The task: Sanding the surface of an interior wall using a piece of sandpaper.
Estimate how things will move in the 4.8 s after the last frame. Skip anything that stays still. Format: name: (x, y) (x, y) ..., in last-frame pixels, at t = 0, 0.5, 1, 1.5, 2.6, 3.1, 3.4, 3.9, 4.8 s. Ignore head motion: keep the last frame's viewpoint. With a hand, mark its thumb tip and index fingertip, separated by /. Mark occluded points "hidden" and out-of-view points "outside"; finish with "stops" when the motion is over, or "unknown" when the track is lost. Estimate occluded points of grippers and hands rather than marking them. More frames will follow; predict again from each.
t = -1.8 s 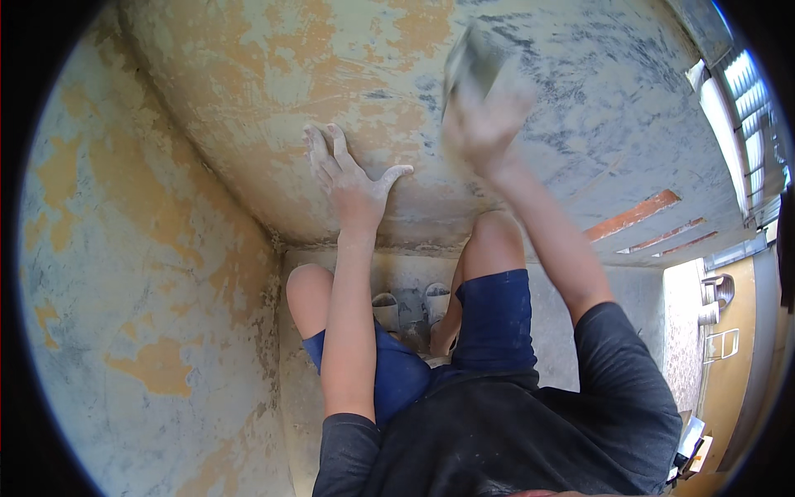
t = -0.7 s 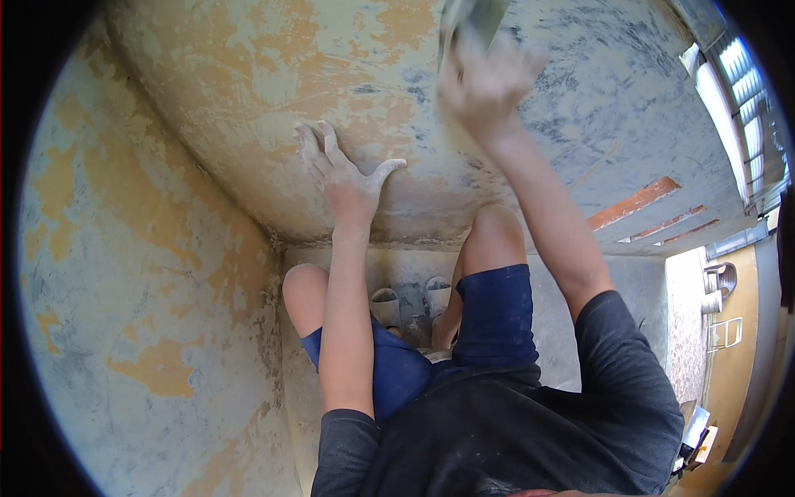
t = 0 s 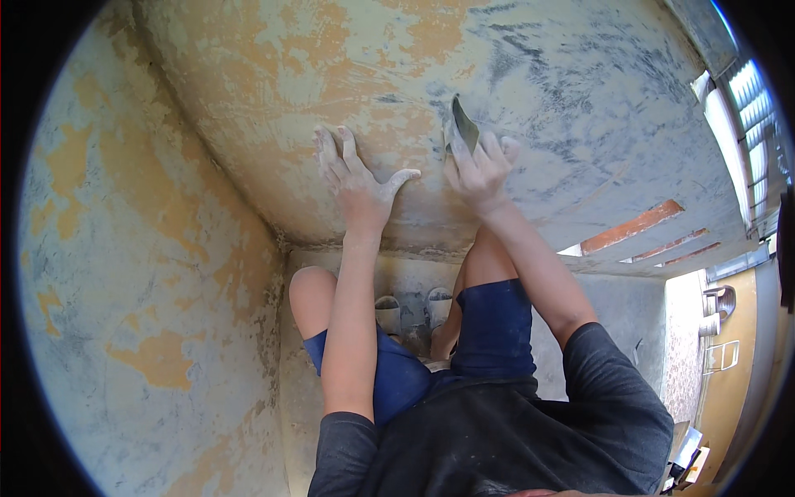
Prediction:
folded grey sandpaper: (462, 127) (456, 94) (489, 32) (530, 17) (443, 107) (408, 163) (421, 209) (406, 199) (396, 218)
right hand: (454, 128)/(452, 114) (451, 106)/(449, 86) (467, 67)/(458, 43) (491, 34)/(494, 6) (444, 127)/(436, 116) (408, 190)/(403, 170) (419, 207)/(407, 207) (437, 220)/(422, 194) (417, 199)/(406, 186)

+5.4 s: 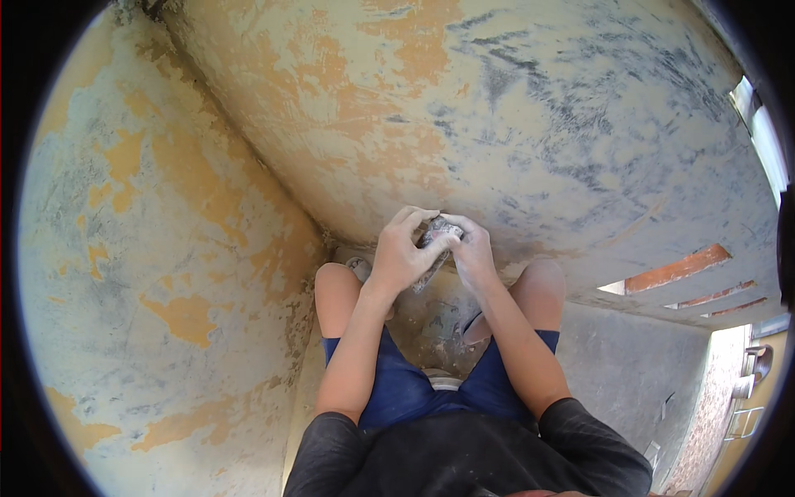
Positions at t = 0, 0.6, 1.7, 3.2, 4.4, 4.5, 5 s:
folded grey sandpaper: (437, 239) (422, 224) (469, 122) (476, 125) (464, 136) (463, 129) (474, 107)
left hand: (446, 237)/(433, 211) (427, 218)/(420, 199) (451, 107)/(444, 119) (456, 108)/(453, 120) (441, 106)/(441, 118) (439, 100)/(441, 110) (456, 78)/(449, 87)
right hand: (437, 235)/(438, 217) (430, 244)/(437, 209) (479, 131)/(490, 140) (479, 135)/(493, 153) (529, 179)/(562, 164) (526, 177)/(558, 162) (534, 178)/(561, 163)

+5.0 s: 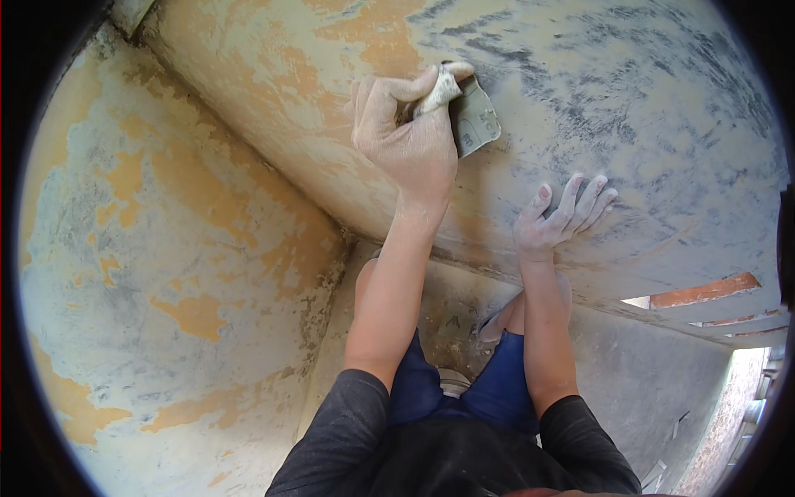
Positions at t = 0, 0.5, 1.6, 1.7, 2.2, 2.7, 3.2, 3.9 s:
folded grey sandpaper: (466, 112) (460, 145) (467, 137) (463, 135) (472, 99) (469, 137) (468, 127) (470, 122)
left hand: (445, 79)/(434, 91) (425, 111)/(426, 121) (447, 104)/(438, 121) (437, 108)/(431, 120) (441, 72)/(434, 87) (445, 101)/(439, 117) (449, 121)/(435, 100) (440, 106)/(440, 109)

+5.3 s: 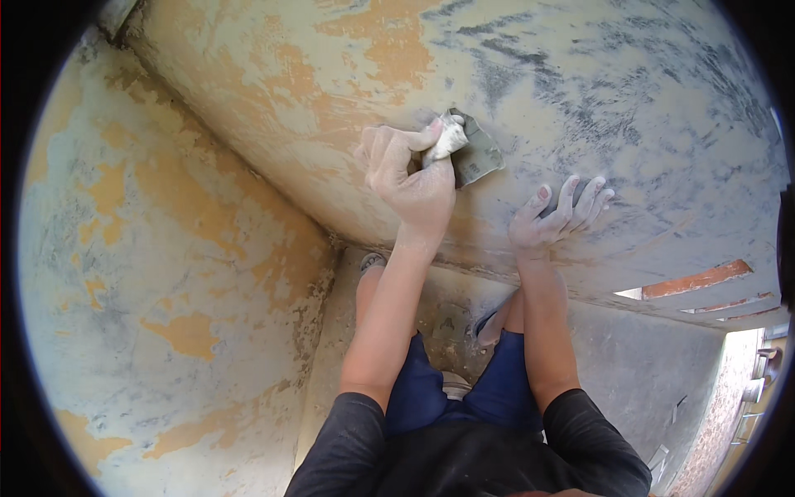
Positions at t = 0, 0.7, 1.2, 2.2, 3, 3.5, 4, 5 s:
folded grey sandpaper: (466, 147) (455, 100) (458, 146) (471, 70) (475, 73) (465, 111) (460, 149) (493, 5)
left hand: (427, 120)/(436, 117) (417, 92)/(420, 97) (427, 109)/(421, 127) (434, 68)/(433, 67) (436, 63)/(435, 68) (435, 91)/(432, 105) (439, 114)/(433, 130) outside

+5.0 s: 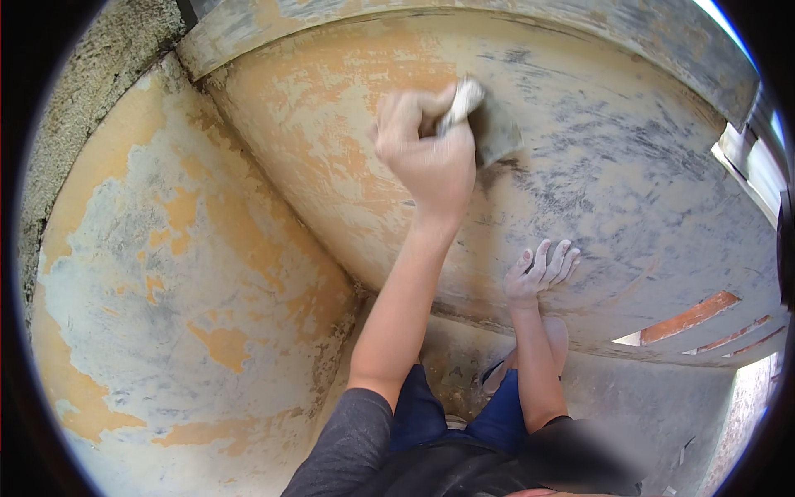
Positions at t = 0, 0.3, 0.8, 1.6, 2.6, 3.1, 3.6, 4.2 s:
folded grey sandpaper: (484, 122) (491, 140) (493, 90) (497, 84) (495, 136) (479, 145) (494, 96) (502, 130)
left hand: (458, 101)/(450, 118) (459, 114)/(458, 121) (453, 79)/(454, 91) (461, 64)/(457, 75) (466, 113)/(464, 123) (459, 110)/(455, 122) (461, 89)/(463, 95) (469, 110)/(462, 125)
right hand: (528, 251)/(546, 238) (526, 279)/(548, 261) (536, 274)/(558, 256) (506, 173)/(522, 170) (522, 213)/(530, 206) (530, 230)/(539, 222) (525, 231)/(533, 223) (529, 240)/(536, 233)

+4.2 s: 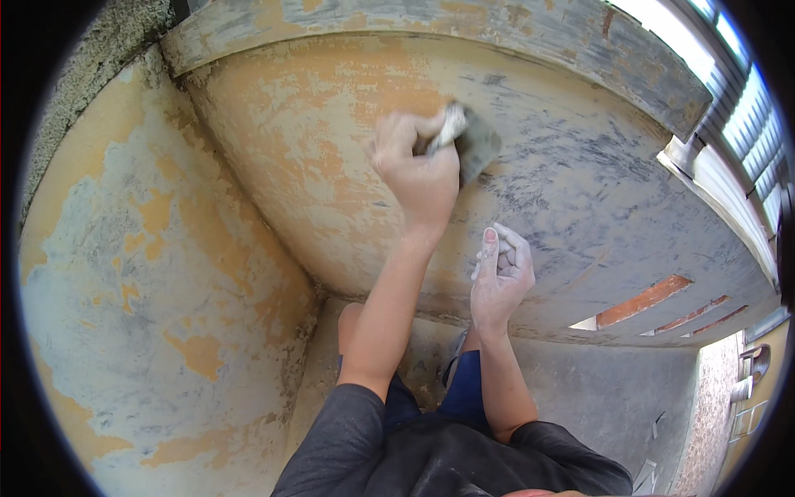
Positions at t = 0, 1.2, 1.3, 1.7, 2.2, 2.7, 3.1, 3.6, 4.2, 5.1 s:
folded grey sandpaper: (468, 139) (467, 113) (458, 160) (460, 155) (458, 174) (440, 223) (443, 295) (435, 293) (430, 305) (440, 310)
left hand: (439, 121)/(434, 134) (441, 107)/(437, 115) (432, 142)/(432, 148) (431, 135)/(430, 145) (437, 150)/(436, 159) (433, 215)/(427, 222) (441, 310)/(442, 307) (391, 310)/(389, 287) (411, 268)/(405, 268) (428, 277)/(416, 287)
right hand: (490, 236)/(495, 229) (483, 239)/(488, 234) (481, 241)/(486, 234) (479, 244)/(484, 237) (482, 248)/(487, 242) (461, 258)/(462, 253) (482, 264)/(443, 270) (449, 285)/(435, 272) (443, 295)/(429, 287) (444, 309)/(437, 295)

